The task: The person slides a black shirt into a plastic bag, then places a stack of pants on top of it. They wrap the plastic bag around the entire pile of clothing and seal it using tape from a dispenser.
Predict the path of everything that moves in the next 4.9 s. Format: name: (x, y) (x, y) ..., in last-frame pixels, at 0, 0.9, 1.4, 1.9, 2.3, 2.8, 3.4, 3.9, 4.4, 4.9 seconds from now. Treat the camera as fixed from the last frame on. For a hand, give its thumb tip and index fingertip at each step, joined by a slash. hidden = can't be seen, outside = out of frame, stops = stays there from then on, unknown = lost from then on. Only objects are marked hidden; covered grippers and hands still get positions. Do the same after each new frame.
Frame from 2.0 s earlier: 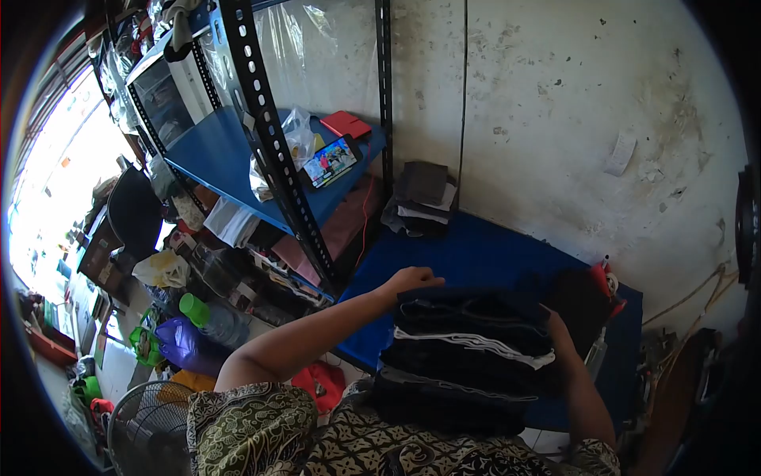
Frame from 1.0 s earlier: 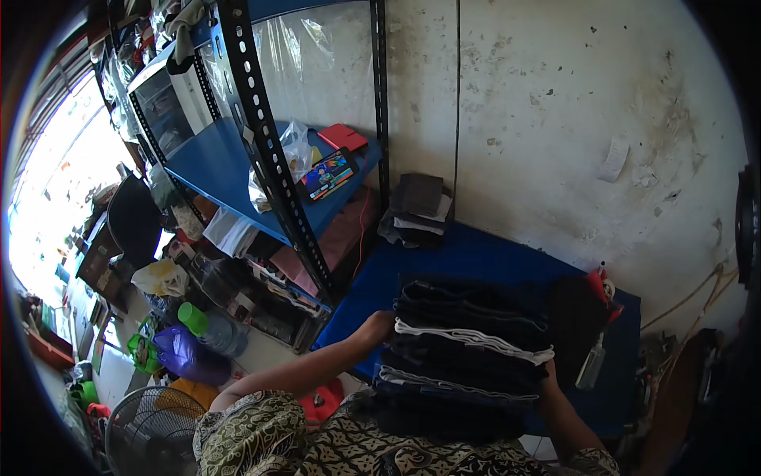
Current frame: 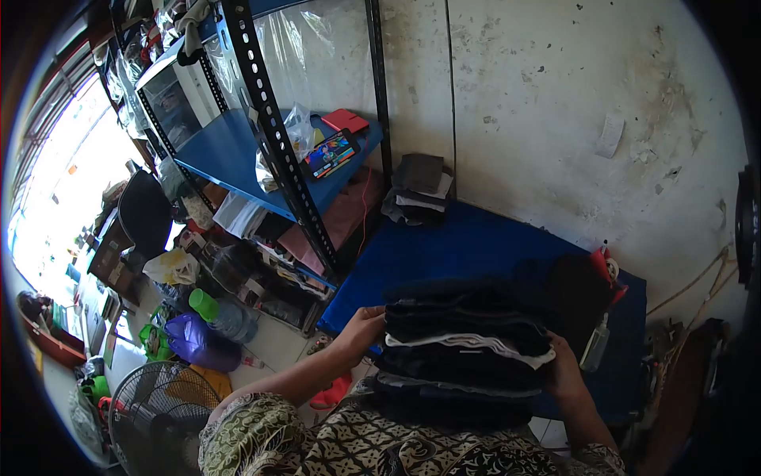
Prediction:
stack of folded dark clothes: (464, 352) (467, 315) (467, 310) (469, 313) (464, 320) (464, 323) (460, 321) (465, 319) (463, 312) (462, 309)
clear plastic bag: (466, 292) hidden hidden hidden (475, 251) (482, 255) (476, 257) (479, 260) (474, 252) (472, 251)
left hand: (394, 310)/(402, 321) (401, 369)/(404, 334) (377, 336)/(377, 327) (458, 221)/(452, 237) (458, 248)/(460, 240) (453, 249)/(451, 248) (452, 257)/(440, 246) (425, 251)/(423, 253) (414, 252)/(418, 246) (408, 253)/(416, 241)
right hand: (539, 336)/(532, 338) (523, 391)/(520, 350) (535, 367)/(526, 346) (508, 236)/(501, 247) (494, 248)/(492, 241) (502, 253)/(506, 250) (498, 259)/(508, 257) (526, 273)/(522, 269) (533, 270)/(532, 269) (523, 271)/(528, 271)

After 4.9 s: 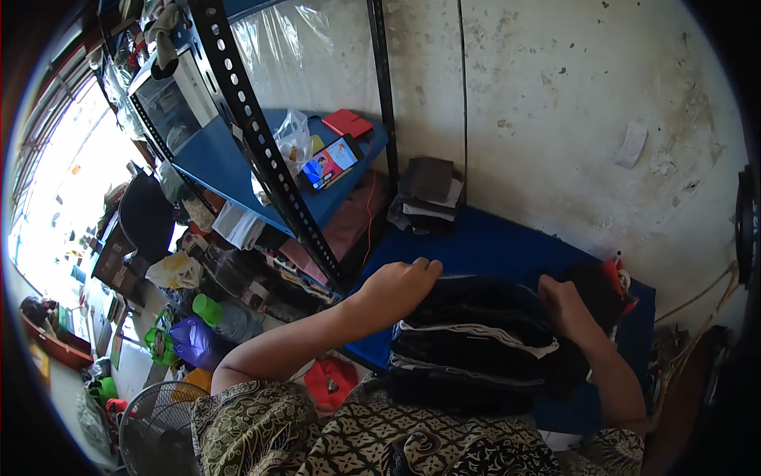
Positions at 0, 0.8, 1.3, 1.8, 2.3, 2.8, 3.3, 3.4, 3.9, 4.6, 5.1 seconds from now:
stack of folded dark clothes: (471, 345) (476, 336) (489, 306) (471, 320) (476, 320) (477, 320) (478, 320) (478, 322) stops
clear plastic bag: (485, 282) (465, 271) (464, 318) (463, 345) (472, 337) (472, 340) (473, 342) (471, 343) (468, 344) (469, 341) (472, 335)
left hand: (416, 284)/(424, 272) (416, 279)/(422, 263) (454, 299)/(474, 295) (440, 271)/(461, 283) (460, 255)/(461, 245) (471, 276)/(459, 262) (469, 283)/(466, 274) (471, 282)/(474, 271) (486, 287)/(473, 274) (475, 275)/(463, 269) (473, 248)/(475, 248)
right hand: (537, 301)/(542, 301) (576, 325)/(578, 313) (531, 313)/(518, 294) (528, 285)/(506, 285) (525, 266)/(528, 262) (509, 288)/(522, 282) (511, 293)/(516, 290) (510, 291)/(515, 285) (500, 280)/(505, 279) (504, 271)/(511, 277) (508, 260)/(510, 266)

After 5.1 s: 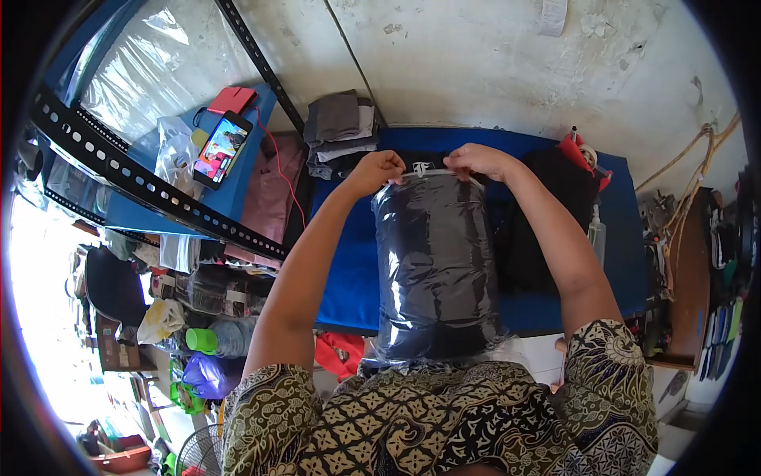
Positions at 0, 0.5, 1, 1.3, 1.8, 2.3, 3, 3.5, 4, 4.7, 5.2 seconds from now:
stack of folded dark clothes: (435, 256) (435, 257) (432, 251) (442, 246) (434, 256) (430, 255) (398, 280) (398, 263) (404, 261) (411, 265) (409, 271)
clear plastic bag: (436, 267) (436, 266) (433, 257) (443, 252) (434, 256) (429, 258) (393, 268) (397, 257) (403, 258) (408, 259) (406, 265)
left hand: (400, 172)/(403, 171) (393, 187)/(382, 182) (386, 166)/(378, 168) (382, 157)/(378, 161) (359, 293)/(352, 288) (485, 348)/(490, 306) (325, 256)/(348, 249) (336, 229)/(363, 226) (354, 270)/(375, 262) (339, 221)/(364, 214) (349, 272)/(375, 263)
right hand: (445, 172)/(451, 177) (467, 174)/(479, 174) (460, 161)/(465, 164) (462, 137)/(471, 155) (474, 159)/(474, 166) (462, 169)/(452, 176) (511, 340)/(500, 340) (442, 186)/(428, 193) (451, 212)/(429, 224) (385, 224)/(381, 205) (454, 233)/(444, 233)

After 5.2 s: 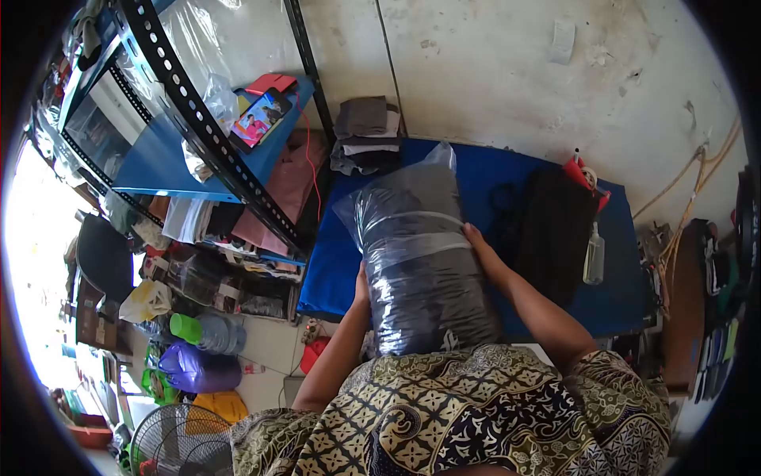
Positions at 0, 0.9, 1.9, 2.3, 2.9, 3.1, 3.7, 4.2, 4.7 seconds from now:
stack of folded dark clothes: (422, 262) (435, 264) (436, 272) (437, 271) (433, 279) (433, 255) (433, 249) (446, 249) (450, 239)
clear plastic bag: (420, 256) (435, 262) (437, 266) (437, 268) (433, 279) (433, 257) (435, 265) (446, 262) (449, 245)
small clear spray bottle: (593, 258) (593, 258) (593, 258) (593, 258) (593, 258) (593, 258) (593, 258) (593, 258) (608, 248)
left hand: (364, 257)/(389, 252) (384, 297)/(400, 295) (409, 372)/(389, 349) (380, 363)/(375, 361) (397, 387)/(392, 381) (418, 346)/(419, 335) (348, 394)/(352, 390) (510, 304)/(510, 258) (542, 259)/(511, 248)
right hand: (469, 225)/(457, 232) (504, 285)/(484, 287) (505, 340)/(511, 329) (516, 348)/(515, 346) (493, 359)/(496, 353) (494, 316)/(495, 317) (520, 357)/(523, 362) (576, 273)/(578, 279) (614, 244)/(626, 244)

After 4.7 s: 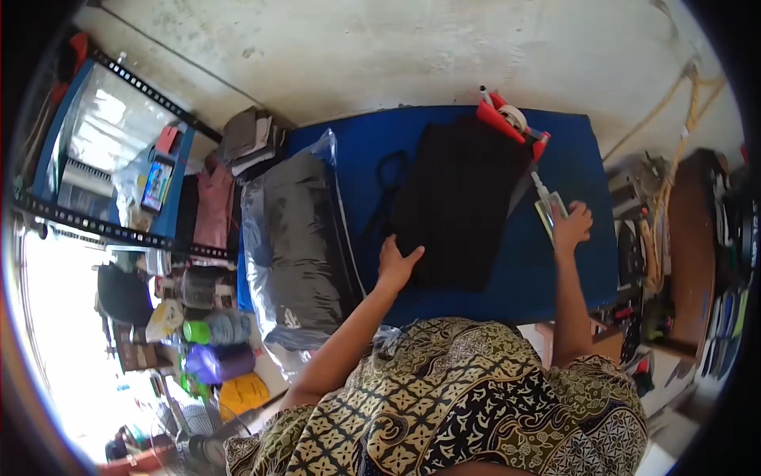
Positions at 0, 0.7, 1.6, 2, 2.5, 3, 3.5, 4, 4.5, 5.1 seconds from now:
stack of folded dark clothes: (302, 248) (304, 258) (284, 275) (297, 269) (299, 268) (320, 248) (304, 251) (303, 251) (301, 257) (295, 254)
clear plastic bag: (302, 253) (307, 266) (288, 284) (301, 279) (303, 275) (325, 260) (305, 260) (307, 256) (303, 259) (297, 257)
red tape dispenser: (512, 124) (542, 129) (507, 148) (349, 191) (337, 208) (337, 208) (337, 208) (337, 208) (337, 208) (355, 184)
small clear spray bottle: (551, 211) (545, 226) stops
left hand: (423, 247)/(393, 233) (345, 252)/(311, 215) (295, 372)/(256, 331) (287, 357)/(274, 337) (284, 368)/(284, 355) (266, 369)/(263, 342) (339, 316)/(347, 305) (337, 334)/(345, 320) (326, 339)/(321, 321) (323, 342)/(322, 337)
right hand: (555, 208)/(574, 206) (566, 116)/(571, 119) (528, 173)/(551, 168) (355, 214)/(373, 200) (349, 352)/(365, 314) (417, 333)/(418, 325) (342, 343)/(344, 357) (349, 350)/(346, 343) (338, 330)/(338, 324) (362, 220)/(377, 189)

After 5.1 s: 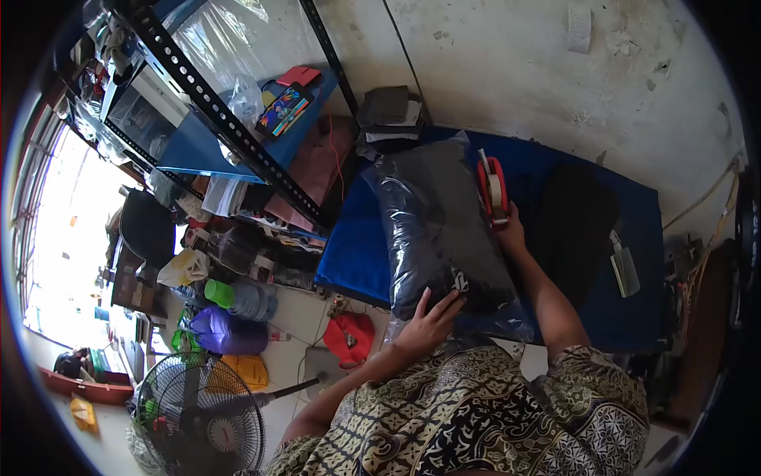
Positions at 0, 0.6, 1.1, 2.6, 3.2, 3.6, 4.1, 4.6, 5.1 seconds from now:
stack of folded dark clothes: (442, 232) (439, 229) (440, 233) (437, 236) (436, 230) (438, 231) (436, 239) (429, 244) (422, 252)
clear plastic bag: (444, 236) (440, 232) (441, 235) (439, 240) (437, 233) (439, 234) (436, 241) (430, 247) (423, 255)
red tape dispenser: (493, 190) (490, 169) stops
left hand: (447, 330)/(445, 324) (447, 330)/(452, 319) (446, 329)/(447, 326) (438, 327)/(440, 304) (425, 334)/(409, 326) (408, 322)/(405, 319) (406, 322)/(401, 318) (409, 332)/(400, 327) (422, 352)/(414, 342)
right hand: (489, 226)/(508, 202) (517, 178)/(511, 184) (499, 211)/(503, 221) (489, 201)/(505, 206) (517, 177)/(511, 183) (498, 206)/(501, 217) (439, 329)/(444, 321) (436, 320)/(439, 333) (454, 312)/(435, 336)

